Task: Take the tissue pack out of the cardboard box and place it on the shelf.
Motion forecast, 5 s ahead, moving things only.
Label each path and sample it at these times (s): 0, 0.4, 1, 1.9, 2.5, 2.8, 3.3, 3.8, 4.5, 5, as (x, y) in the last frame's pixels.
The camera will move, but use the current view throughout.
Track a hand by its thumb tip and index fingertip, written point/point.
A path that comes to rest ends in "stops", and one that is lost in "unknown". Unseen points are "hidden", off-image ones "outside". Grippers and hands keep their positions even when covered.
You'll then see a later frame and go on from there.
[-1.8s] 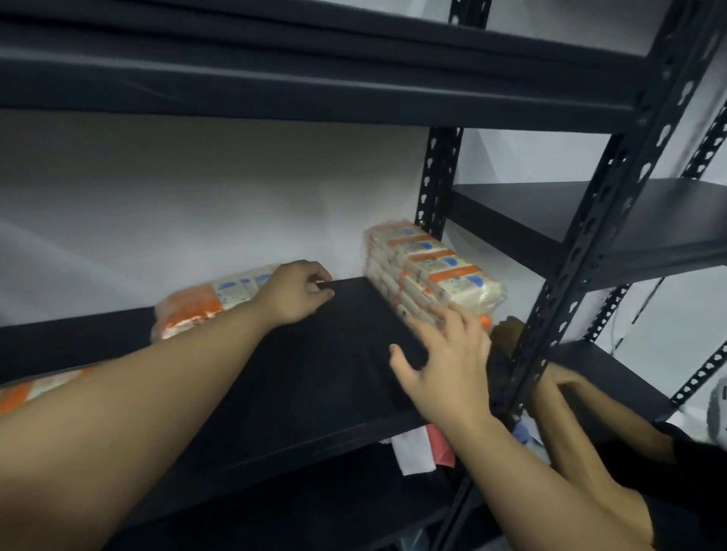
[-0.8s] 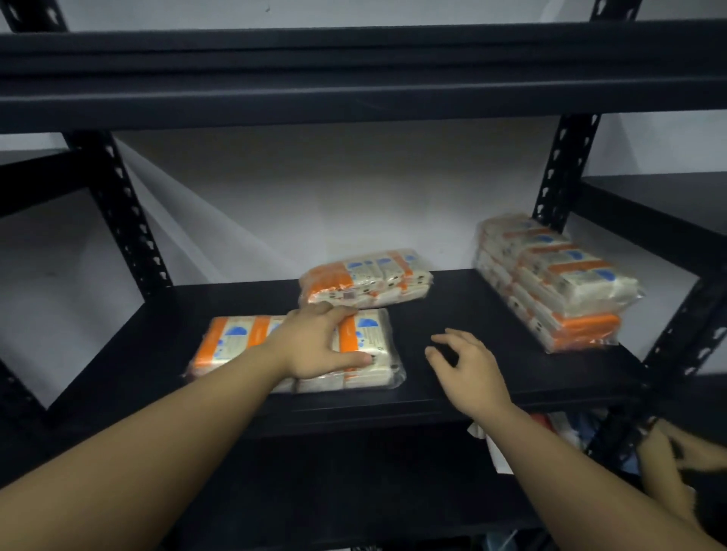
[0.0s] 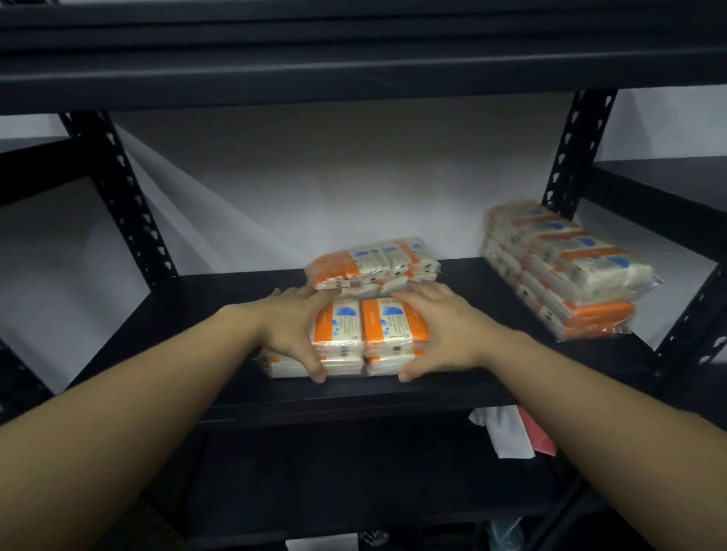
long orange and white tissue pack: (363, 334) (361, 337) (364, 338) (361, 338) (390, 307) (475, 229) (591, 194) (585, 201) (586, 201) (586, 211)
left hand: (325, 378)/(344, 295) (323, 372)/(339, 296) (322, 374)/(334, 305) (294, 373)/(293, 324) (314, 328)/(320, 284) (385, 243)/(389, 206) (500, 190)/(497, 174) (509, 195)/(511, 180) (507, 195)/(494, 208) (431, 261)/(412, 251)
right hand: (399, 377)/(391, 286) (393, 370)/(368, 294) (394, 367)/(374, 299) (430, 363)/(435, 314) (468, 336)/(474, 295) (553, 265)/(573, 231) (620, 233)/(658, 213) (598, 241)/(627, 225) (590, 257)/(634, 221) (569, 302)/(598, 273)

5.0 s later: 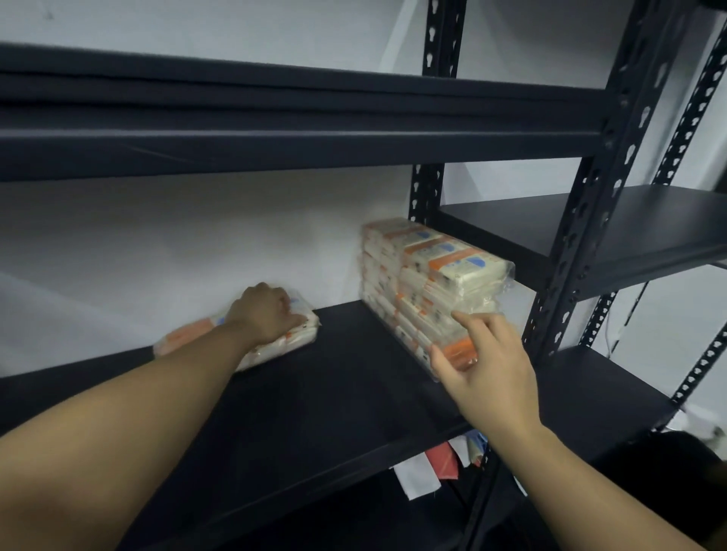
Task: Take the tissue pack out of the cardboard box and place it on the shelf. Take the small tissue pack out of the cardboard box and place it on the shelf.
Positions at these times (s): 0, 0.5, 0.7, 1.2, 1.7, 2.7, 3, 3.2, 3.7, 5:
rounded orange and white tissue pack: (239, 336) (272, 365) (310, 399) (298, 362) (399, 221) (438, 224) stops
left hand: (307, 316)/(288, 306) (299, 387)/(296, 323) (312, 424)/(316, 339) (254, 383)/(230, 326) (348, 233)/(334, 231) (390, 219)/(380, 207) (377, 238)/(357, 222) (359, 288)/(342, 265) (232, 434)/(215, 386) outside
right hand: (434, 350)/(453, 317) (393, 379)/(407, 355) (371, 389)/(389, 347) (349, 393)/(369, 333) (418, 256)/(455, 210) (446, 253)/(492, 204) (449, 271)/(490, 221) (439, 318)/(472, 272) (350, 426)/(380, 364) outside

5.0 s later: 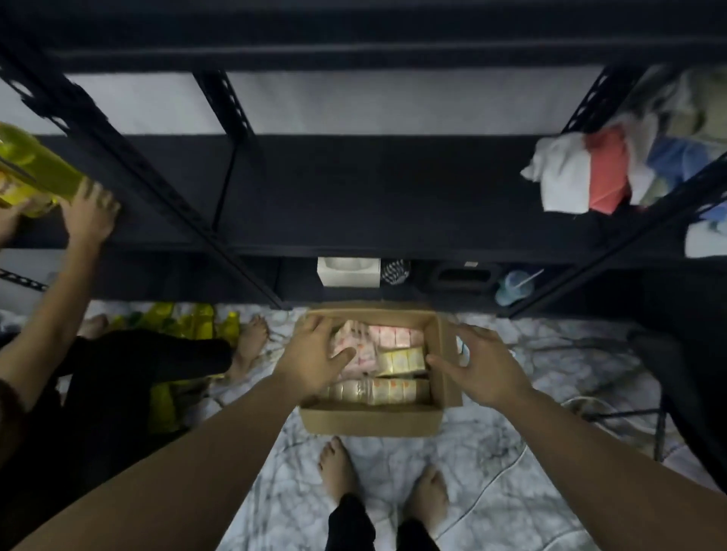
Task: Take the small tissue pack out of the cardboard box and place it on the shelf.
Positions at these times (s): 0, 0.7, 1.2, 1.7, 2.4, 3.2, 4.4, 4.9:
pink pocket tissue multipack: (357, 359) (357, 359) (354, 362) (350, 358) (341, 348) outside outside outside
yellow pocket tissue multipack: (398, 391) (398, 391) (378, 394) (385, 378) (479, 346) outside outside outside
left hand: (352, 347)/(342, 320) (353, 374)/(344, 347) (350, 378)/(339, 353) (348, 385)/(327, 365) (342, 397)/(303, 345) (295, 105)/outside outside outside
right hand: (423, 356)/(445, 331) (379, 385)/(394, 369) (377, 397)/(380, 377) (386, 389)/(393, 368) (475, 377)/(486, 356) outside outside outside

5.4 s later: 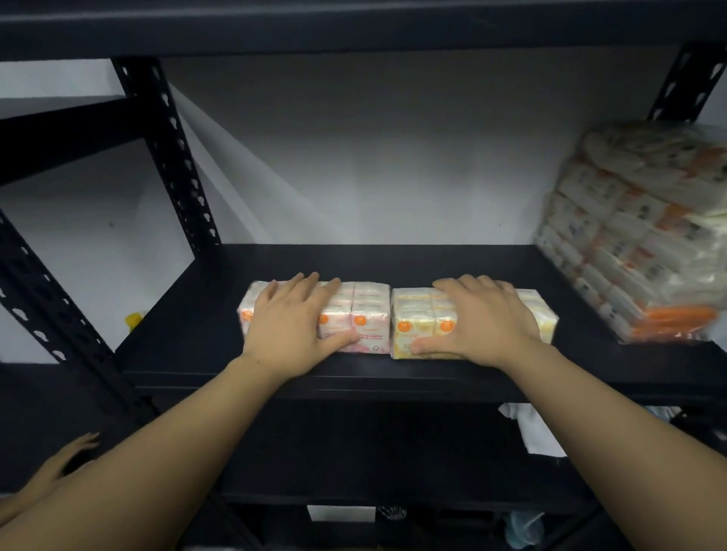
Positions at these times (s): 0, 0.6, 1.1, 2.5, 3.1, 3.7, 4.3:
pink pocket tissue multipack: (316, 317) (315, 269) (317, 243) stops
yellow pocket tissue multipack: (473, 322) (441, 271) (427, 244) stops
left hand: (356, 331)/(334, 279) (350, 278)/(323, 243) (348, 252)/(324, 226) (358, 323)/(342, 285) (354, 482)/(338, 414) outside outside
right hand: (411, 348)/(434, 287) (390, 287)/(409, 241) (383, 257)/(406, 228) (385, 313)/(400, 285) (404, 478)/(418, 422) outside outside

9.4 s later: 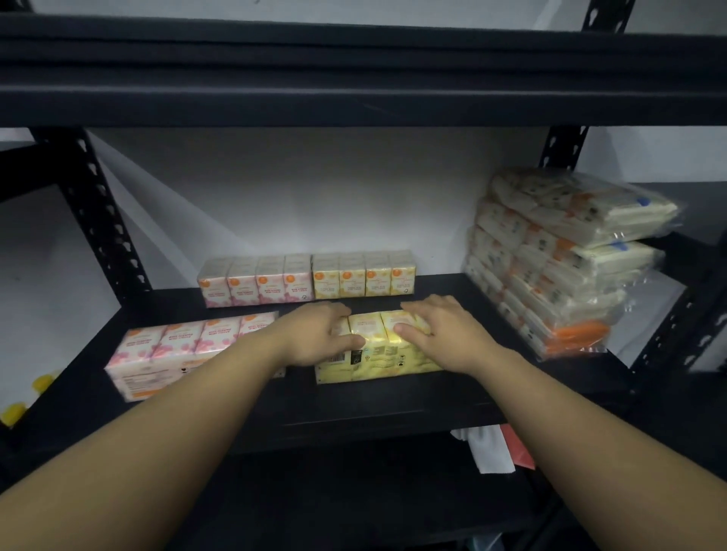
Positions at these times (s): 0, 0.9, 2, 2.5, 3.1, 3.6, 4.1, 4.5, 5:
pink pocket tissue multipack: (193, 354) (193, 354) (193, 354) (193, 354) (198, 354) (198, 354) (192, 357) (204, 356) (223, 349)
yellow pocket tissue multipack: (381, 345) (388, 358) (385, 358) (383, 352) (369, 306) (368, 297) stops
left hand: (364, 339)/(352, 312) (368, 366)/(355, 333) (353, 351)/(354, 322) (317, 361)/(315, 314) (277, 361)/(266, 309) (278, 362)/(266, 308) (267, 348)/(244, 296) (166, 326)/(131, 329) (189, 365)/(153, 331)
right hand: (396, 325)/(402, 301) (418, 346)/(427, 322) (432, 339)/(455, 319) (392, 330)/(402, 308) (338, 320)/(347, 278) (340, 311)/(349, 273) (304, 332)/(316, 311) (255, 321)/(274, 320) (276, 360)/(295, 333)

